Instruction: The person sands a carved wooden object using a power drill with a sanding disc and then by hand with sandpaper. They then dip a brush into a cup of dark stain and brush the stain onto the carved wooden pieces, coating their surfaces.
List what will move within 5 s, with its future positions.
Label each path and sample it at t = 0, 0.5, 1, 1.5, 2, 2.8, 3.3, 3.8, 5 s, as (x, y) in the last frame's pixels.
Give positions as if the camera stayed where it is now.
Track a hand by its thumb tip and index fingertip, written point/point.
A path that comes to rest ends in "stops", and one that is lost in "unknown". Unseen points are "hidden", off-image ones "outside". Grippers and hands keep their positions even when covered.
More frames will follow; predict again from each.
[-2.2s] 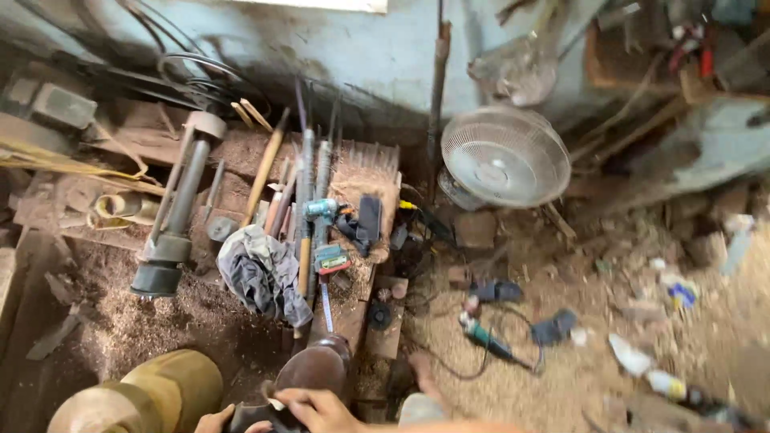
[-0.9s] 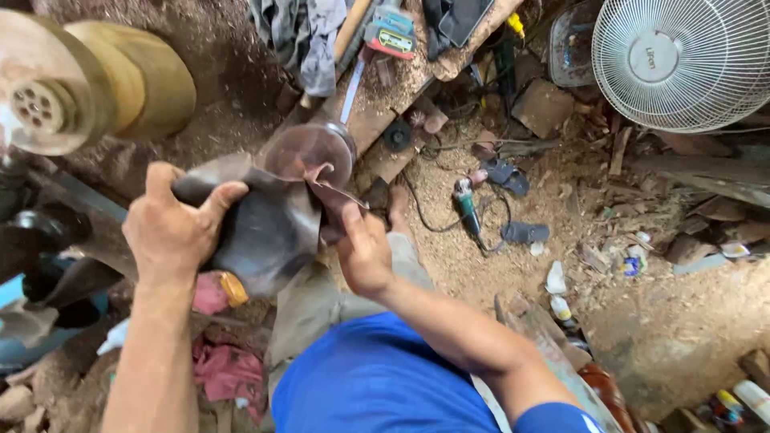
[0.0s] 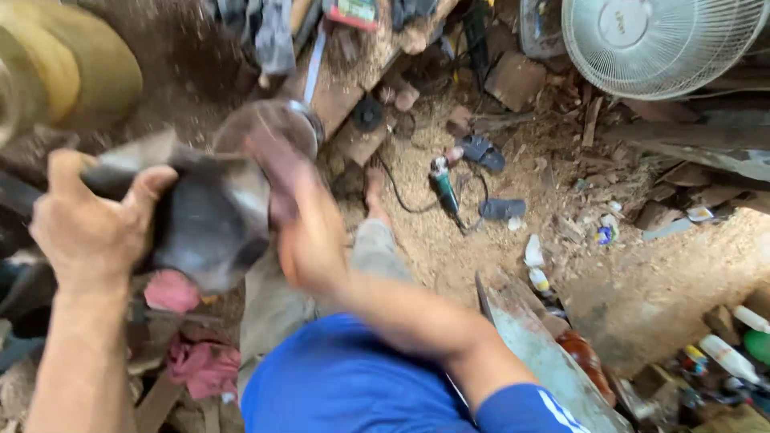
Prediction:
wooden vase with dull fluted rim: (229, 192) (224, 198) (215, 201) (206, 197) (201, 200) (180, 186) (168, 201) (181, 190) (180, 156)
folded reddish sandpaper sheet: (277, 168) (271, 193) (182, 191) (252, 160) (192, 140) (204, 228) (232, 249) (270, 244) (113, 180)
left hand: (166, 191)/(98, 196) (175, 188)/(100, 196) (187, 192)/(120, 193) (141, 234)/(113, 239) (146, 204)/(91, 212) (137, 179)/(83, 198) (124, 180)/(77, 191) (124, 184)/(81, 193) (146, 201)/(75, 211)
right hand: (305, 177)/(273, 161) (287, 180)/(252, 166) (243, 215)/(197, 195) (273, 155)/(265, 184) (244, 133)/(216, 137) (231, 254)/(210, 220) (244, 272)/(230, 251) (270, 274)/(268, 253) (216, 175)/(165, 187)

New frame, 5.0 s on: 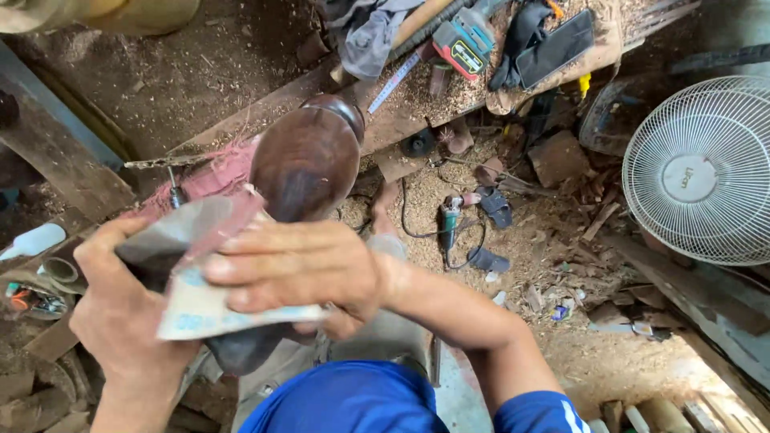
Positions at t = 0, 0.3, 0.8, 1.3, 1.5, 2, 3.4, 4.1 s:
wooden vase with dull fluted rim: (265, 210) (272, 208) (255, 229) (253, 217) (258, 249) (233, 292) (252, 267) (209, 309)
folded reddish sandpaper sheet: (217, 283) (227, 276) (185, 184) (240, 284) (316, 317) (146, 249) (133, 195) hidden
left hand: (218, 263)/(134, 244) (220, 262)/(133, 241) (233, 250)/(127, 206) (260, 272)/(151, 206) (263, 298)/(170, 223) (241, 293)/(104, 239) (231, 243)/(29, 171) (220, 292)/(19, 212)
right hand: (329, 317)/(262, 294) (323, 310)/(269, 284) (290, 224)/(243, 207) (303, 300)/(251, 261) (334, 325)/(306, 305) (217, 279)/(174, 253) (192, 218)/(193, 190) (155, 235)/(203, 227)

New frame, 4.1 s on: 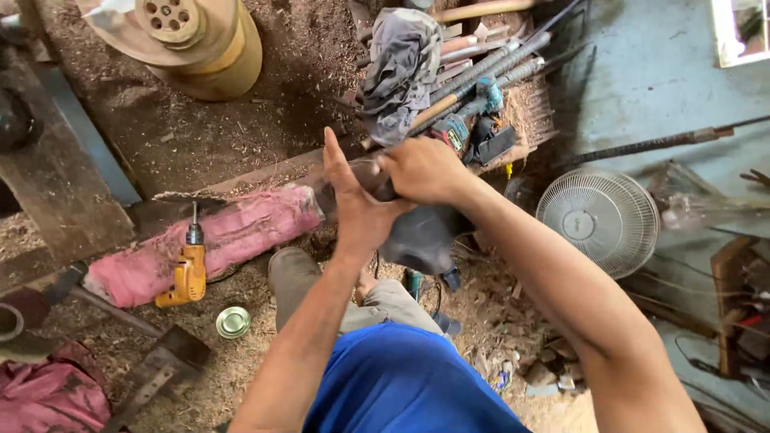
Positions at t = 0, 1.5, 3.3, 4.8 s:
wooden vase with dull fluted rim: (403, 216) (407, 208) (399, 195) (427, 210)
folded reddish sandpaper sheet: hidden (404, 179) (360, 270) (437, 281)
left hand: (420, 199)/(332, 131) (386, 213)/(392, 177) (427, 256)/(427, 238) (412, 212)/(408, 182)
right hand: (377, 167)/(390, 172) (462, 158)/(467, 166) (466, 162)/(474, 161) (428, 280)/(433, 261)

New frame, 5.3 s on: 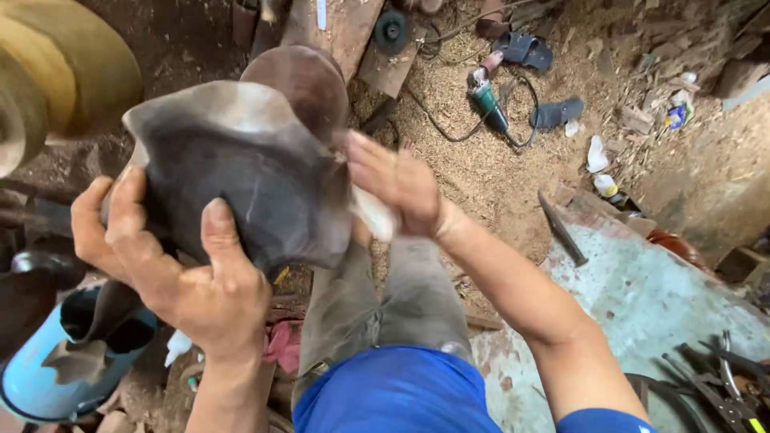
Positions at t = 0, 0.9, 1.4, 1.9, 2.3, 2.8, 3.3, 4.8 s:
wooden vase with dull fluted rim: (259, 156) (251, 166) (294, 167) (273, 159) (350, 192) (560, 186) (685, 169) outside
folded reddish sandpaper sheet: (367, 202) (321, 299) (399, 204) hidden hidden hidden hidden hidden
left hand: (218, 207)/(148, 185) (207, 212)/(149, 186) (202, 205)/(190, 207) (210, 200)/(210, 167) (419, 241)/(405, 217) (710, 232)/(684, 223) outside outside
right hand: (352, 204)/(348, 182) (345, 319)/(323, 271) (401, 216)/(397, 181) (287, 203)/(318, 159) (544, 248)/(526, 221) (694, 276)/(684, 269) outside outside

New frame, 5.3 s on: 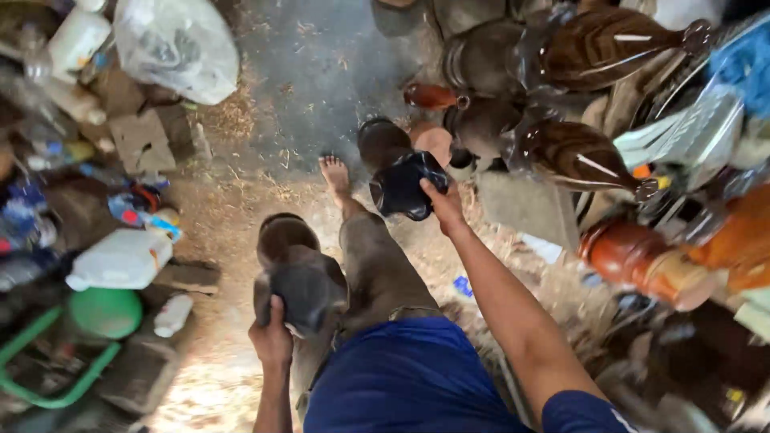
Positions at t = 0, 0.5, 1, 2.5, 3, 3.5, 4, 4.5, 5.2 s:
wooden vase with dull fluted rim: (297, 274) (305, 154) (340, 92) (319, 72) stops
glossy dark vase with fluted rim: (399, 168) (402, 186) (393, 197) (411, 173) stops
left hand: (278, 296)/(282, 300) (288, 160)/(281, 172) (321, 76)/(317, 76) outside outside outside outside (184, 132)/(188, 111) (251, 280)/(269, 283)
right hand: (426, 180)/(440, 173) (415, 232)/(405, 236) (393, 248)/(386, 252) (466, 225)/(495, 236) (423, 250)/(438, 252) (388, 260)/(401, 258) (366, 300)/(376, 300) (292, 309)/(307, 299) (233, 382)/(230, 380)

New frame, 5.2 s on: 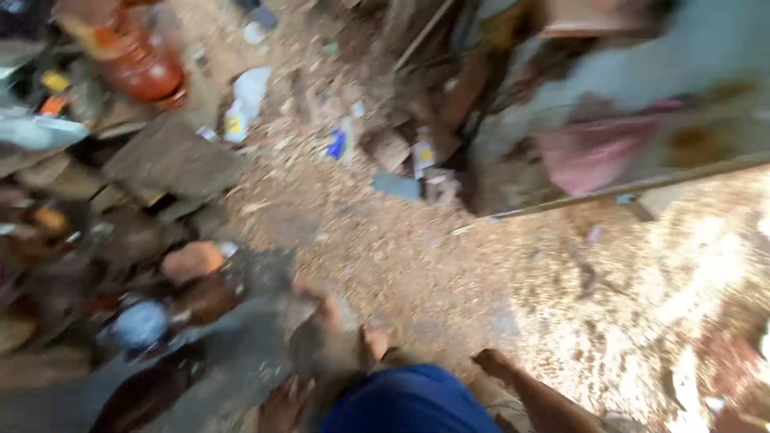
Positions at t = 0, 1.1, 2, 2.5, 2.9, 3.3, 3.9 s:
left hand: (307, 402)/(314, 381) (216, 75)/(204, 84) outside (273, 88)/(263, 86) (341, 66)/(349, 87) (329, 88)/(346, 99) (354, 169)/(363, 184)
right hand: (464, 366)/(471, 365) (378, 104)/(383, 108) (356, 53)/(354, 59) outside outside outside (255, 74)/(264, 77)

